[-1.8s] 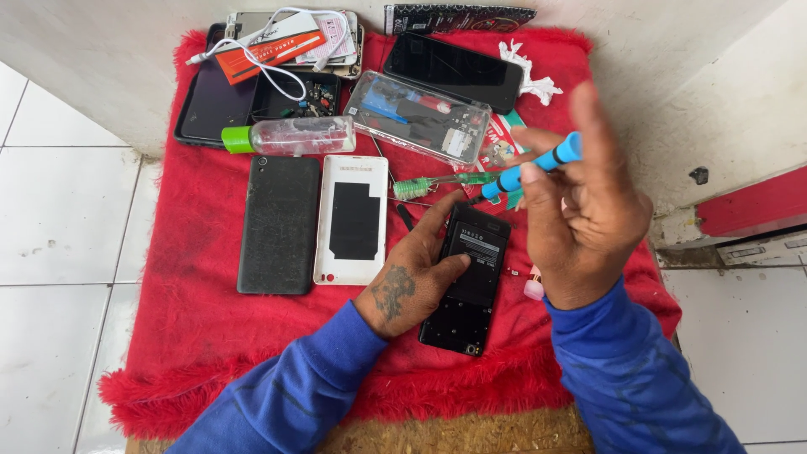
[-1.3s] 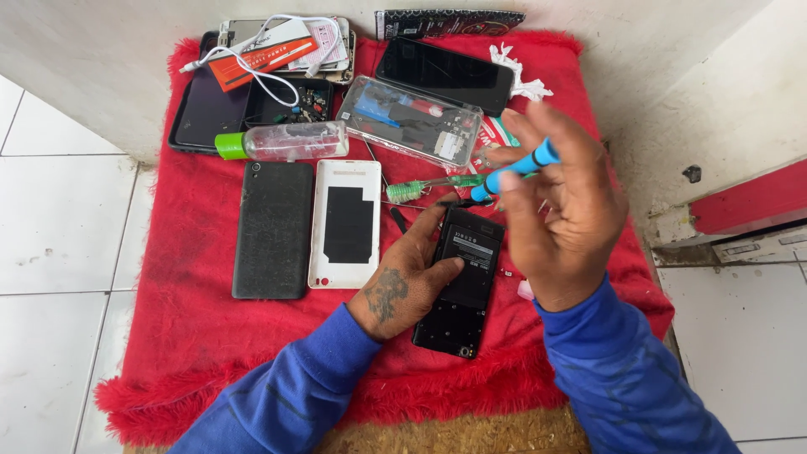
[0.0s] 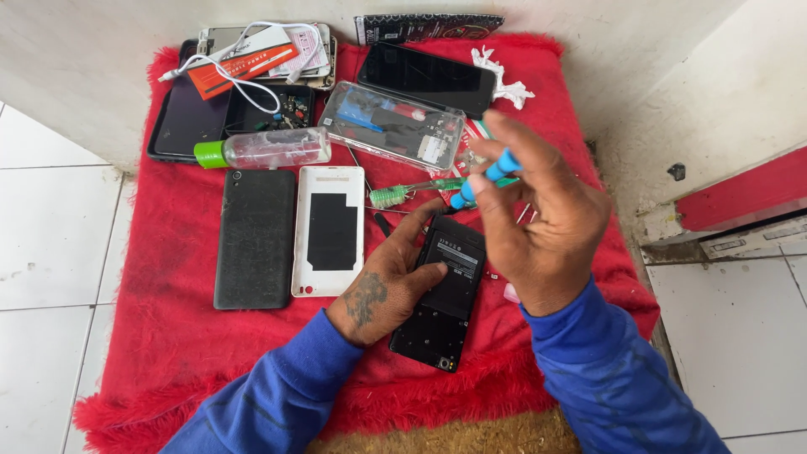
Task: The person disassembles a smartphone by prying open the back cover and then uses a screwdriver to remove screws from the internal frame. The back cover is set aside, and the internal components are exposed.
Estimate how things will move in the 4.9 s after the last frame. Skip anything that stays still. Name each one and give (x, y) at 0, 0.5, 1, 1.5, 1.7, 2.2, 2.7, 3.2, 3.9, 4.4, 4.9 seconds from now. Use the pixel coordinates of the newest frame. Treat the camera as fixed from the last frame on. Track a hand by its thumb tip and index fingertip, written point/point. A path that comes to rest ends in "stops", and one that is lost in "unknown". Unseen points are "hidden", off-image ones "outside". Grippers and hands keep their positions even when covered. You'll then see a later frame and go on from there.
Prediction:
blue precision screwdriver: (482, 183) (483, 179) (483, 181) (479, 182) (472, 183) (480, 179) (490, 176) (522, 171) (508, 176) (494, 196) (478, 209)
left hand: (448, 268)/(451, 201) (448, 268)/(448, 205) (450, 270)/(451, 202) (448, 272)/(450, 206) (450, 271)/(452, 203) (448, 270)/(443, 197) (448, 269)/(443, 199) (442, 253)/(458, 213) (445, 248)/(445, 265) (457, 259)/(452, 272) (462, 263)/(454, 276)
right hand: (479, 170)/(495, 121) (492, 174)/(522, 99) (486, 170)/(519, 103) (482, 172)/(505, 111) (468, 178)/(483, 126) (489, 163)/(529, 97) (498, 160)/(548, 89) (551, 148)/(600, 69) (533, 158)/(573, 78) (495, 172)/(521, 112) (471, 198)/(482, 137)

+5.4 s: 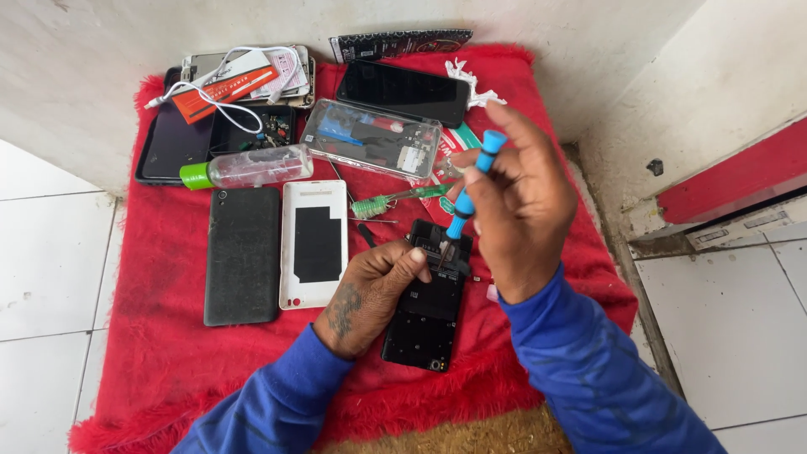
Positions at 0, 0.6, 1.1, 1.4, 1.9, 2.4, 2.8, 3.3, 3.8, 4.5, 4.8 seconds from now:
blue precision screwdriver: (469, 197) (494, 170) (482, 185) (463, 193) (461, 195) (452, 198) (428, 209) (433, 206) stops
left hand: (422, 253)/(424, 282) (429, 265)/(416, 207) (418, 253)/(409, 236) (418, 252)/(412, 229) (419, 254)/(413, 228) (418, 255)/(411, 231) (418, 256)/(411, 226) stops
right hand: (470, 168)/(494, 111) (507, 142)/(544, 87) (484, 172)/(550, 99) (467, 186)/(504, 120) (462, 186)/(493, 127) (451, 187)/(477, 133) (426, 196)/(429, 168) (433, 188)/(434, 164) (434, 192)/(424, 164) (428, 187)/(431, 151) (431, 189)/(430, 159)

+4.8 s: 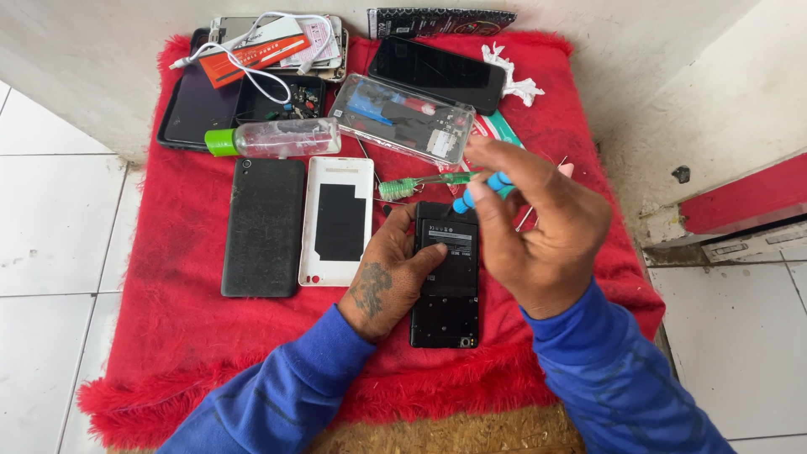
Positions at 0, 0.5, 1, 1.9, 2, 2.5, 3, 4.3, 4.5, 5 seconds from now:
right hand: (479, 177)/(484, 145) (483, 179)/(492, 137) (477, 173)/(489, 128) (489, 174)/(493, 126) (486, 169)/(501, 122) (480, 172)/(489, 135) (489, 172)/(508, 108) (498, 168)/(514, 109) (482, 172)/(503, 124) (485, 171)/(493, 127)

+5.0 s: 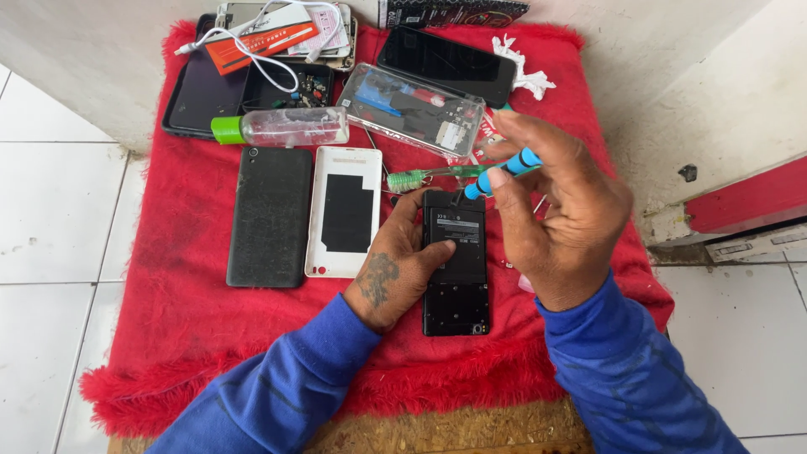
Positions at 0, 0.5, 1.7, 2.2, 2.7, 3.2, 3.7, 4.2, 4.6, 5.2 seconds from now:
blue precision screwdriver: (498, 175) (502, 175) (522, 162) (544, 155) (538, 158) (518, 181) (499, 207) (524, 188) (561, 156) (573, 159)
black smartphone with exposed battery: (455, 264) (456, 262) (456, 261) (456, 264) (457, 266) (457, 265) (458, 266) (459, 268) (459, 269) (441, 274)
left hand: (456, 247)/(450, 195) (455, 246)/(447, 185) (456, 246)/(442, 176) (441, 223)/(463, 211) (453, 226)/(459, 239) (459, 229)/(456, 243) (461, 232)/(458, 246) (457, 226)/(459, 248) (462, 243)/(453, 177) (449, 222)/(439, 220)
right hand: (500, 164)/(510, 119) (505, 164)/(549, 89) (536, 140)/(590, 70) (570, 124)/(625, 51) (557, 131)/(605, 58) (522, 159)/(578, 105) (494, 185)/(528, 144) (529, 164)/(590, 108) (581, 117)/(628, 62) (591, 129)/(656, 74)

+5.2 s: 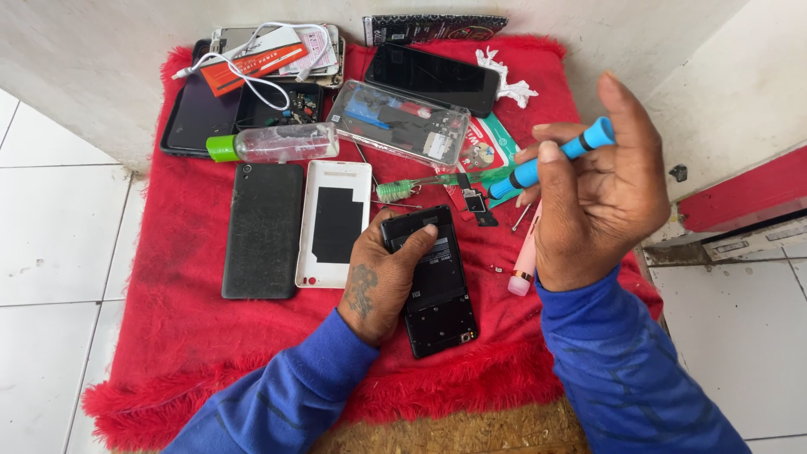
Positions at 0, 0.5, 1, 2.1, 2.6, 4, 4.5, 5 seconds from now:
blue precision screwdriver: (540, 165) (513, 176) (510, 178) (494, 183) (501, 173) (480, 184) (472, 193) (479, 186)
right hand: (555, 137)/(608, 83) (521, 153)/(564, 104) (517, 155)/(554, 101) (499, 159)/(521, 121) (490, 153)/(541, 102) (481, 166)/(493, 130) (475, 171)/(485, 149) (492, 170)/(506, 116)

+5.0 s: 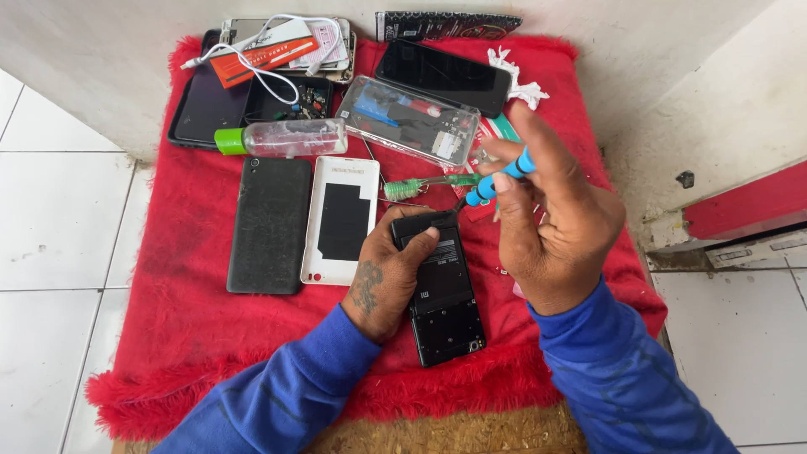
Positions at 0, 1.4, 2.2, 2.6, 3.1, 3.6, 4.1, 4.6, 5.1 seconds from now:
blue precision screwdriver: (493, 184) (487, 183) (500, 181) (502, 178) (504, 186) (502, 184) (503, 183) (509, 181) (495, 184)
right hand: (507, 168)/(525, 113) (487, 169)/(504, 123) (506, 163)/(530, 113) (511, 169)/(541, 103) (509, 162)/(516, 135) (510, 168)/(526, 113) (500, 171)/(519, 129) (517, 170)/(544, 107) (499, 168)/(515, 123)

